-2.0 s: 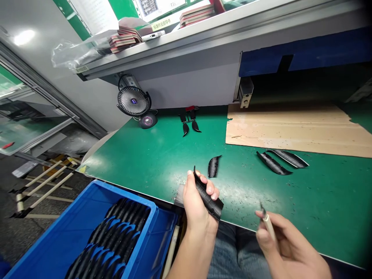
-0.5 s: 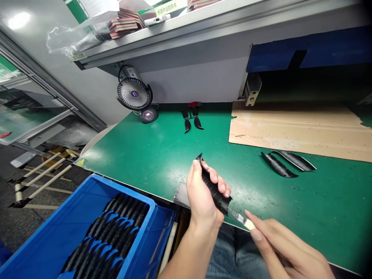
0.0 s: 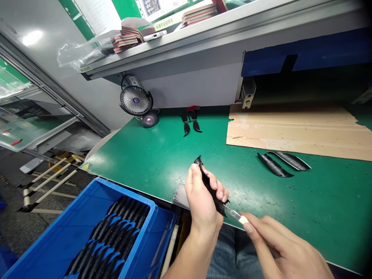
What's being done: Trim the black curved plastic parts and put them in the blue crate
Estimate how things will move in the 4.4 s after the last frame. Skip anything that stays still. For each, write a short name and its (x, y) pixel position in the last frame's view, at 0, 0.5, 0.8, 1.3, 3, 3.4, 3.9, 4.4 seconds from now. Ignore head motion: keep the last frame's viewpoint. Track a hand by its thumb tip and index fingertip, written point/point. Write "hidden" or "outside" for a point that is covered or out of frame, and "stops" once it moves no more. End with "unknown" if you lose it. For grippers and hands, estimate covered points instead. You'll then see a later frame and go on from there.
black curved plastic part: (212, 192) (211, 193) (213, 195) (200, 167) (209, 164) stops
black curved plastic part: (274, 167) (274, 167) (274, 167) (274, 167) (214, 201) (216, 207) stops
cream-handled trimming knife: hidden (274, 228) (243, 215) (270, 203) (251, 223) (237, 223) (237, 220) (250, 222)
left hand: (197, 165)/(207, 176) (195, 168)/(200, 173) (205, 168)/(210, 177) (193, 155)/(188, 151) (196, 178)/(197, 196) (200, 185)/(201, 202) (201, 192)/(200, 208) (201, 191)/(202, 208)

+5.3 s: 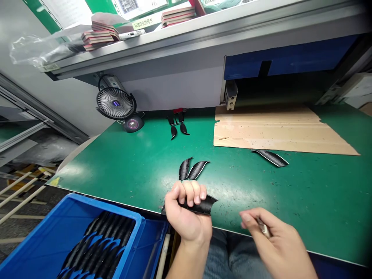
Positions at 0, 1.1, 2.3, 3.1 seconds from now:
black curved plastic part: (198, 205) (215, 203) (257, 175) (257, 175)
black curved plastic part: (271, 158) (271, 158) (225, 192) (210, 235)
cream-handled trimming knife: (263, 227) (258, 218) (264, 210) (234, 231)
left hand: (182, 189)/(185, 208) (202, 183)/(204, 203) (217, 167)/(218, 174) (186, 211)/(191, 229)
right hand: (243, 215)/(243, 228) (241, 207)/(239, 205) (245, 198)/(239, 199) (232, 235)/(220, 215)

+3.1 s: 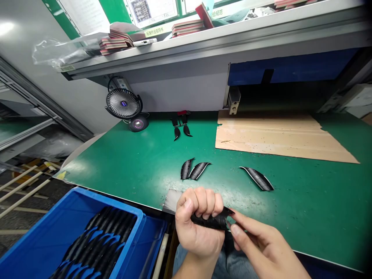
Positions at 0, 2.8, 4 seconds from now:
black curved plastic part: (187, 168) (168, 174) (170, 225)
black curved plastic part: (212, 220) (257, 185) (257, 185)
cream-handled trimming knife: (233, 222) (293, 197) (293, 197)
left hand: (190, 201)/(194, 219) (175, 181)/(175, 182) (144, 186)/(149, 188)

